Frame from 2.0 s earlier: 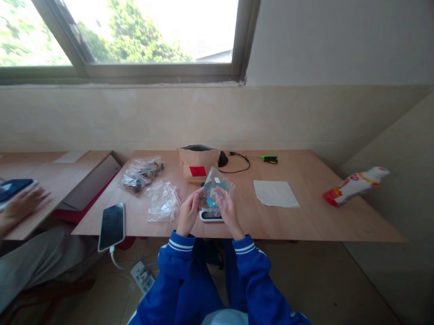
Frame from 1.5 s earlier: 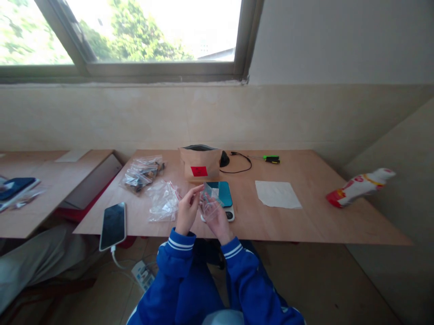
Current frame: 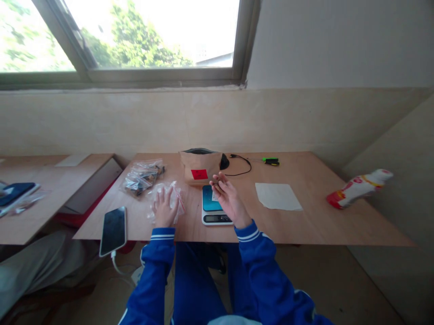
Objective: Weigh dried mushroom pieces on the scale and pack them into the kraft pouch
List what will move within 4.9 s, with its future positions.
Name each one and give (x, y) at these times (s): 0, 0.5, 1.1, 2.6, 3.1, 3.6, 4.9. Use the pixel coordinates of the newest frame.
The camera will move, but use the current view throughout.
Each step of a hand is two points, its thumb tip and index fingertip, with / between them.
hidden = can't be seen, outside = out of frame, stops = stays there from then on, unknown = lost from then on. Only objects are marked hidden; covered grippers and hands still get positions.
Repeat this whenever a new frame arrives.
kraft pouch with red label: (200, 167) (200, 167) (196, 175) (201, 167) stops
clear zip bag: hidden hidden hidden (135, 179) (201, 194) (198, 205) (204, 209)
handful of dried mushroom pieces: (218, 186) (208, 143) (205, 170) hidden hidden hidden hidden
left hand: (176, 200)/(172, 190) (196, 169)/(195, 154) (201, 185)/(205, 181) (135, 175)/(136, 175) (207, 202)/(207, 208) (205, 205)/(210, 211) (211, 207)/(216, 218)
right hand: (219, 184)/(221, 175) (202, 146)/(203, 137) (201, 172)/(194, 175) (240, 195)/(237, 196) (207, 202)/(200, 191) (210, 207)/(199, 198) (212, 212)/(211, 212)

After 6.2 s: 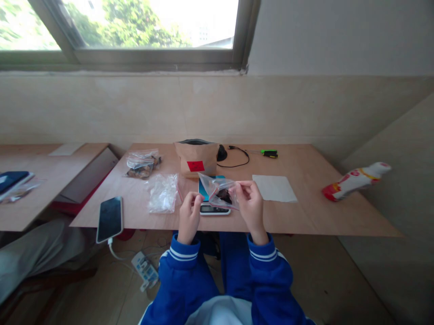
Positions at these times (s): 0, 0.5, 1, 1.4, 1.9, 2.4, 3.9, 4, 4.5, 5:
clear zip bag: (218, 191) (211, 196) (210, 193) (213, 185) (207, 181) (206, 184) hidden (163, 186) stops
handful of dried mushroom pieces: hidden hidden hidden hidden hidden hidden (226, 182) (228, 178) (204, 142) (199, 152)
left hand: (200, 196)/(204, 201) (201, 198)/(206, 199) (203, 197)/(203, 191) (213, 192)/(210, 180) (199, 183)/(200, 182) (207, 192)/(203, 184) unknown
right hand: (238, 185)/(238, 186) (228, 188)/(226, 187) (216, 193)/(215, 188) (219, 187)/(211, 183) (216, 182)/(209, 179) (215, 181)/(209, 180) (228, 173)/(228, 174) (230, 167)/(229, 169) (201, 130)/(201, 132) (192, 157)/(188, 155)

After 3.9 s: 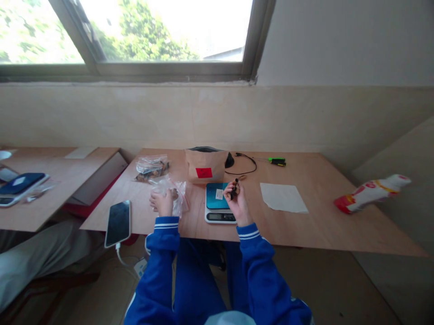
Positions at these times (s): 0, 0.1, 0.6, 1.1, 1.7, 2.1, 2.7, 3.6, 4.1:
handful of dried mushroom pieces: (234, 190) (236, 186) (214, 150) (209, 160) hidden hidden hidden hidden hidden
right hand: (236, 181)/(236, 182) (238, 175)/(238, 177) (212, 138)/(211, 140) (202, 165)/(198, 162) (207, 159)/(199, 163) (241, 174)/(247, 174) unknown

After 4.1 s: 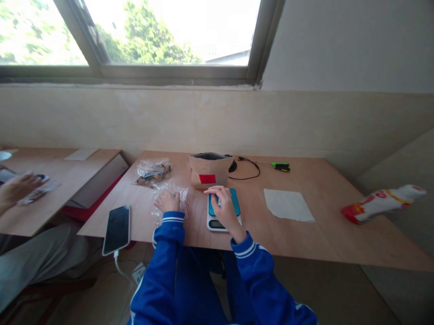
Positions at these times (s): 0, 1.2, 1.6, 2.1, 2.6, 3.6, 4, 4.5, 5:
clear zip bag: (170, 197) (212, 196) (211, 197) (210, 200) (202, 205) (193, 204) (169, 199) (173, 196) hidden
handful of dried mushroom pieces: hidden hidden hidden hidden hidden (220, 207) (233, 208) (234, 206) (218, 156)
left hand: (176, 193)/(169, 194) (211, 206)/(204, 194) (206, 206)/(200, 195) (203, 205)/(202, 202) (200, 205)/(198, 204) (183, 207)/(183, 208) (156, 196)/(155, 196) (187, 194)/(181, 189) (212, 172)/(215, 163)

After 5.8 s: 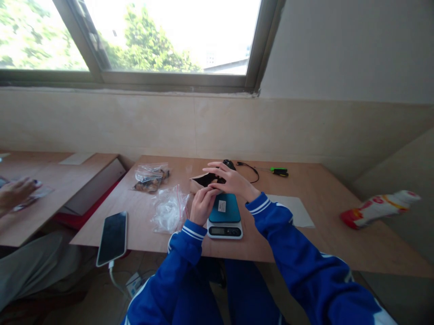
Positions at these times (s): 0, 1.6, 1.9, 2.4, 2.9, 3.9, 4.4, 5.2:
kraft pouch with red label: (205, 183) (210, 175) stops
clear zip bag: hidden (147, 170) (216, 206) (243, 211) (243, 214) (207, 231) (229, 219) (213, 224)
left hand: (214, 195)/(218, 191) (151, 170)/(142, 171) (221, 208)/(215, 210) (261, 214)/(260, 225) (267, 223)/(266, 232) (222, 233)/(222, 245) (205, 224)/(211, 222) (197, 223)/(205, 212)
right hand: (211, 183)/(202, 173) (262, 203)/(259, 200) (258, 209)/(250, 202) (263, 220)/(248, 209) (264, 226)/(250, 215) (220, 231)/(213, 232) (246, 207)/(238, 204) (224, 219)/(224, 209)

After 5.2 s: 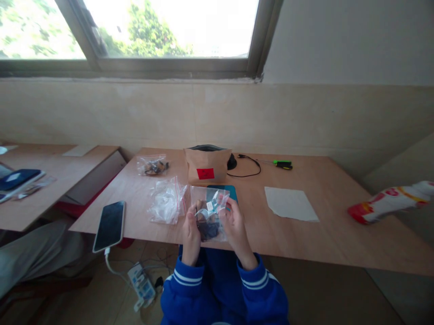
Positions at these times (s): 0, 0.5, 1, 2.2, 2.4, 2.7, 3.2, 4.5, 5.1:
clear zip bag: (209, 213) (212, 206) (210, 207) (199, 210) (197, 209) (192, 207) (180, 204) (164, 205) (164, 205)
handful of dried mushroom pieces: hidden hidden hidden hidden hidden hidden (201, 197) (233, 191) (212, 159)
left hand: (191, 211)/(202, 202) (206, 195)/(211, 190) (205, 196)/(204, 201) (191, 198)/(192, 196) (191, 198)/(192, 196) (179, 197)/(184, 197) (167, 201)/(172, 199) (196, 175)/(198, 156) (207, 178)/(210, 174)
right hand: (220, 208)/(220, 198) (221, 202)/(215, 197) (220, 204)/(216, 197) (206, 202)/(203, 200) (203, 203)/(202, 200) (205, 197)/(207, 197) (205, 188)/(206, 191) (234, 180)/(233, 180) (203, 158)/(204, 156)

